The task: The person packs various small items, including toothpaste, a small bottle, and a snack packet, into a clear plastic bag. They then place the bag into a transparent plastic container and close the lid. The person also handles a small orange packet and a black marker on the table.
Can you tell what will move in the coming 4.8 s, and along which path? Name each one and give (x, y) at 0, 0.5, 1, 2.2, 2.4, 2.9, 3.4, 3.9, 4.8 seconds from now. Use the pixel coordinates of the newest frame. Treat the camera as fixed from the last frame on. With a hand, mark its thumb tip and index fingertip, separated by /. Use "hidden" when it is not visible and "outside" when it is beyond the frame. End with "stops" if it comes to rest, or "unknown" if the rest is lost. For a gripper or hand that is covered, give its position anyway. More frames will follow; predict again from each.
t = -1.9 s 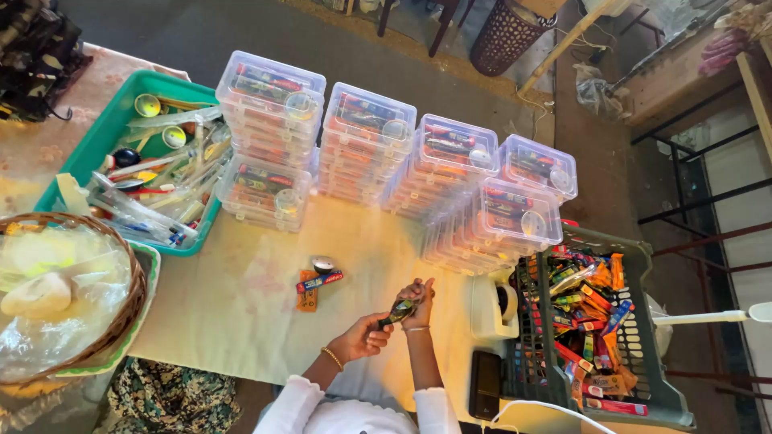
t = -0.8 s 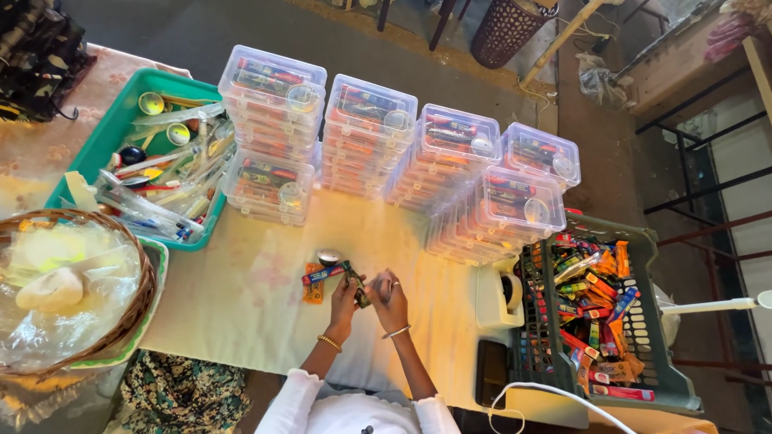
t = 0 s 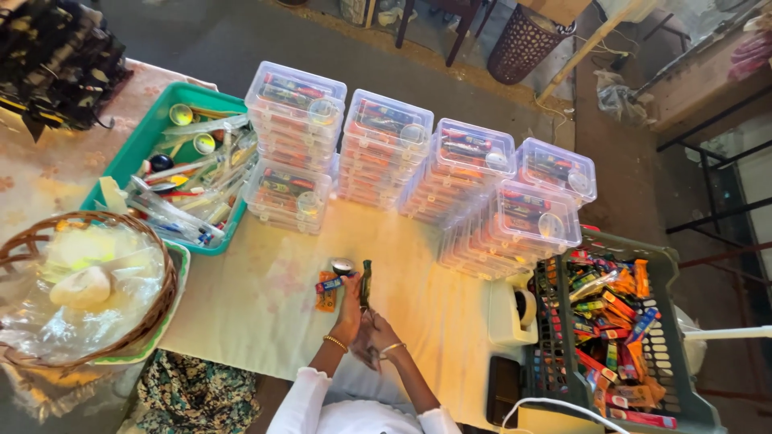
small dark green bottle: (365, 286) (382, 291) stops
brown cloth: (364, 341) (441, 317) (461, 326) stops
left hand: (344, 275)/(361, 272) (307, 285)/(312, 277) (178, 300)/(188, 296) (112, 252)/(109, 253) (111, 255)/(110, 255) (85, 252)/(84, 251) (84, 252)/(83, 251) (100, 243)/(96, 246) (49, 243)/(55, 243)
right hand: (363, 318)/(362, 307) (437, 303)/(459, 292) (433, 334)/(444, 326) (437, 334)/(446, 332) (439, 333)/(447, 332) (436, 339)/(446, 339) (442, 337)/(453, 331) (411, 322)/(419, 308) (134, 318)/(97, 280)

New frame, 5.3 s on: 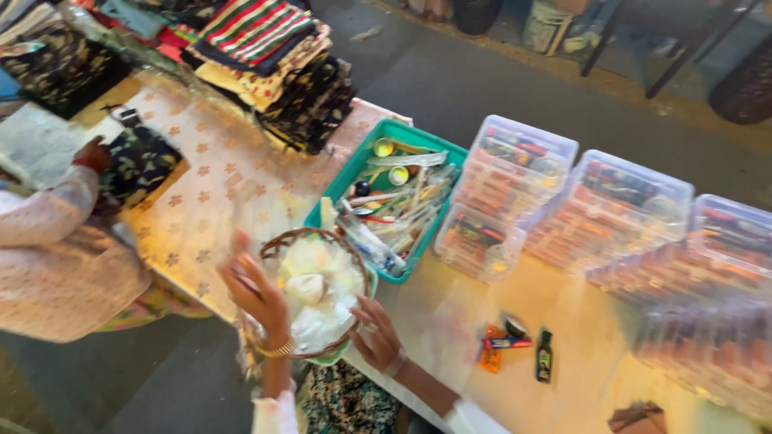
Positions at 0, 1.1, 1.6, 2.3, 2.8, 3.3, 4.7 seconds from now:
clear plastic bag: (251, 223) (524, 365) (519, 369) (501, 373) (513, 362) (526, 364) (511, 385)
left hand: (246, 260)/(247, 264) (496, 368)/(492, 361) (472, 357)/(473, 354) (469, 354)/(470, 351) (484, 346)/(483, 332) (505, 351)/(505, 334) (490, 369)/(521, 375)
right hand: (350, 330)/(350, 307) (555, 398)/(551, 393) (551, 409)/(558, 408) (531, 407)/(525, 399) (595, 424)/(557, 386) (566, 430)/(539, 385) (502, 413)/(502, 386)

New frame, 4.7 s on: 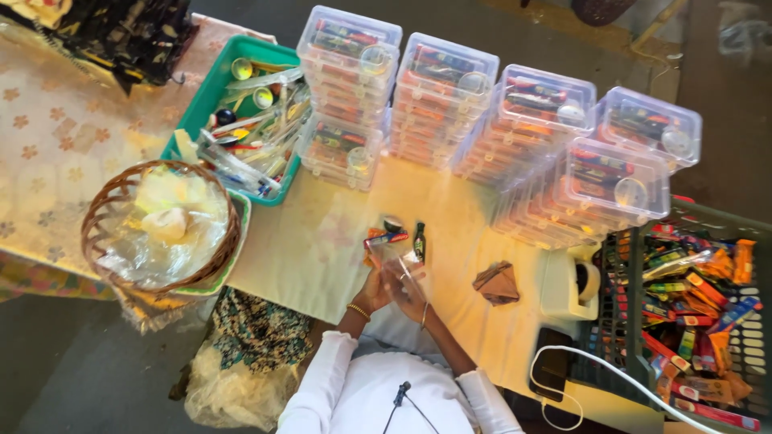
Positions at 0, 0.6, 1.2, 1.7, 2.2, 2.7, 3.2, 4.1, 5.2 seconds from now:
red and blue toothpaste box: (386, 239) (386, 239) (406, 260) (427, 272) (439, 271) (425, 276) (417, 286) (420, 277) (425, 276)
clear plastic bag: (398, 264) (345, 250) (354, 246) (363, 244) (383, 244) (403, 245) (406, 268) (374, 247) (395, 255)
left hand: (379, 254)/(408, 256) (318, 250)/(335, 240) (324, 243)/(333, 232) (364, 238)/(365, 231) (375, 205)/(372, 201) (391, 275)/(389, 276) (418, 285)/(413, 268) (390, 266)/(387, 265) (416, 276)/(412, 271)
right hand: (391, 288)/(389, 265) (395, 259)/(394, 252) (404, 280)/(411, 273) (437, 293)/(440, 286) (451, 289)/(448, 281) (429, 278)/(434, 280) (413, 286)/(422, 288) (428, 289)/(434, 278) (425, 285)/(434, 278)

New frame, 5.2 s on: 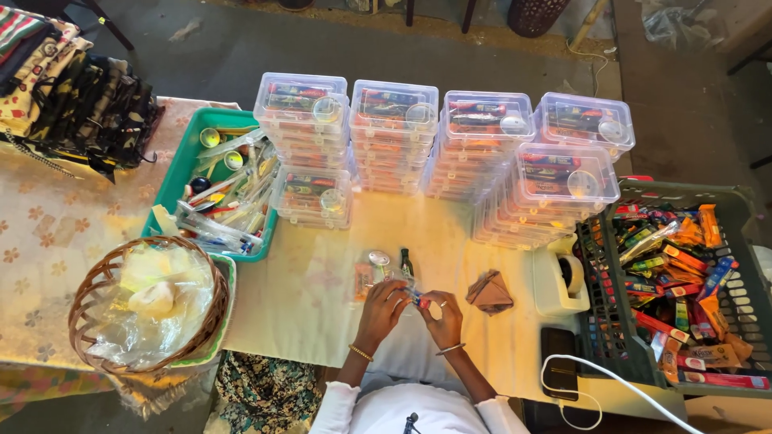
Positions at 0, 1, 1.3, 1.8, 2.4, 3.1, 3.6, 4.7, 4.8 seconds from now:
small dark green bottle: (407, 265) (407, 265) (407, 265) (407, 265) (407, 265) (407, 265) (407, 265) (432, 291) (447, 287)
red and blue toothpaste box: (416, 298) (401, 297) (402, 295) (408, 298) (415, 296) (412, 295) (392, 293) (360, 281) (363, 282)
clear plastic bag: (384, 283) (395, 299) (402, 306) (412, 312) (416, 313) (415, 308) (400, 308) (377, 293) (381, 292)
left hand: (407, 299)/(403, 295) (379, 296)/(374, 281) (392, 308)/(389, 295) (400, 314)/(397, 303) (410, 317)/(401, 298) (403, 302)/(401, 294) (377, 294)/(381, 293) (348, 291)/(353, 293) (351, 291)/(357, 292)
right hand: (419, 306)/(426, 297) (416, 305)/(430, 293) (414, 307)/(432, 299) (417, 309)/(439, 285) (424, 308)/(441, 299) (432, 308)/(449, 299) (421, 309)/(435, 306) (425, 298)/(433, 294) (436, 287)/(445, 292)

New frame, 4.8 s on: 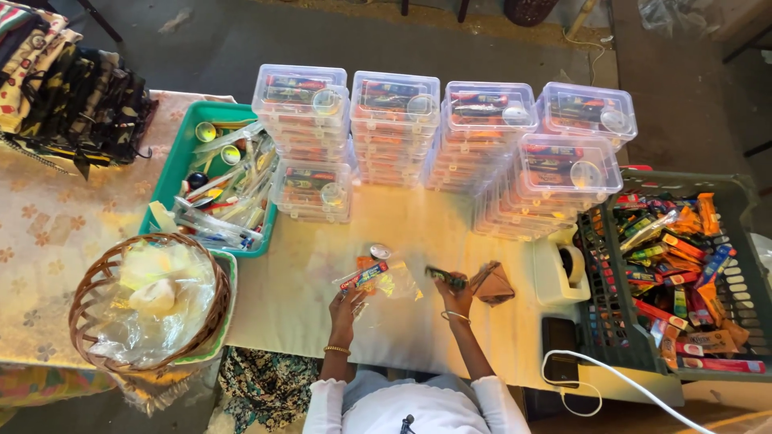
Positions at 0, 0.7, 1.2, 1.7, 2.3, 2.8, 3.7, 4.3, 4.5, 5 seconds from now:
small dark green bottle: (446, 278) (418, 289) (416, 289) (408, 293) (403, 296) (354, 278) (379, 271) (410, 273) (416, 275) (418, 282)
red and blue toothpaste box: (363, 276) (379, 279) (389, 282) (389, 281) (396, 285) (341, 274) (371, 261) (406, 260) (410, 262) (418, 269)
small orange packet: (364, 271) (364, 271) (364, 271) (364, 271) (364, 271) (387, 280) (426, 295) (480, 273) (473, 281) (447, 301)
clear plastic bag: (381, 286) (391, 296) (398, 297) (397, 297) (401, 297) (356, 282) (388, 282) (417, 278) (418, 280) (422, 289)
left hand: (351, 285)/(357, 286) (364, 286)/(371, 287) (370, 287)/(377, 285) (370, 285)/(376, 282) (379, 289)/(385, 290) (334, 290)/(338, 285) (363, 273)/(364, 274) (398, 273)/(397, 268) (400, 275)/(399, 269) (407, 280)/(409, 278)
right hand: (436, 279)/(445, 284) (421, 283)/(423, 286) (429, 280)/(427, 282) (435, 287)/(432, 285) (432, 288)/(430, 290) (420, 288)/(420, 285) (426, 308)/(440, 294) (479, 279)/(493, 271) (474, 281)/(478, 277) (460, 295)/(459, 293)

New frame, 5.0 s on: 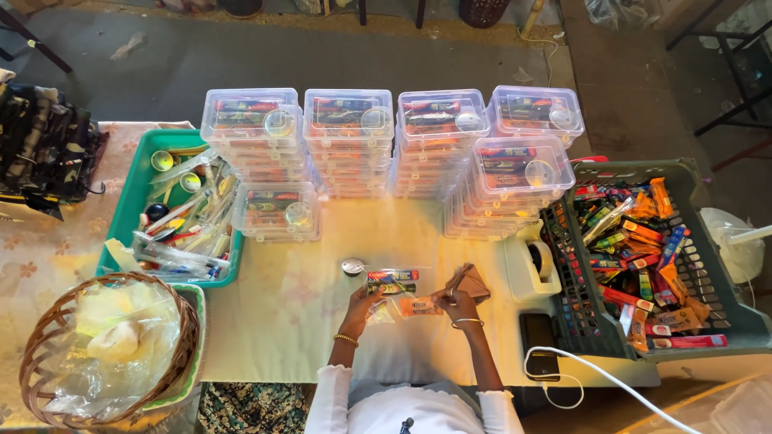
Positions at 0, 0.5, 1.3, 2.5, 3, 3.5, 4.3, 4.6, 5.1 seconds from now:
small dark green bottle: (392, 288) (394, 288) (397, 285) (399, 287) (401, 296) (417, 299) (419, 290) stops
red and blue toothpaste box: (392, 275) (396, 276) (399, 273) (401, 275) (409, 288) (429, 295) (431, 290) (429, 293) (426, 284)
small orange packet: (420, 305) (419, 304) (402, 303) (399, 302) (389, 309) (393, 302) (399, 288) stops
clear plastic bag: (397, 294) (400, 294) (399, 290) (401, 293) (402, 301) (415, 301) (413, 289) stops
left hand: (381, 287)/(384, 284) (381, 288)/(385, 283) (386, 293)/(389, 284) (392, 300)/(390, 285) (385, 303)/(390, 296) (375, 296)/(398, 298) (394, 281)/(398, 276) (393, 281)/(397, 276) (388, 275)/(392, 272)
right hand: (435, 297)/(434, 295) (435, 295)/(433, 294) (431, 295)/(420, 298) (426, 295)/(416, 298) (426, 302)/(444, 264) (418, 310)/(418, 295) (429, 301)/(439, 274) (436, 297)/(434, 281) (439, 281)/(439, 275)

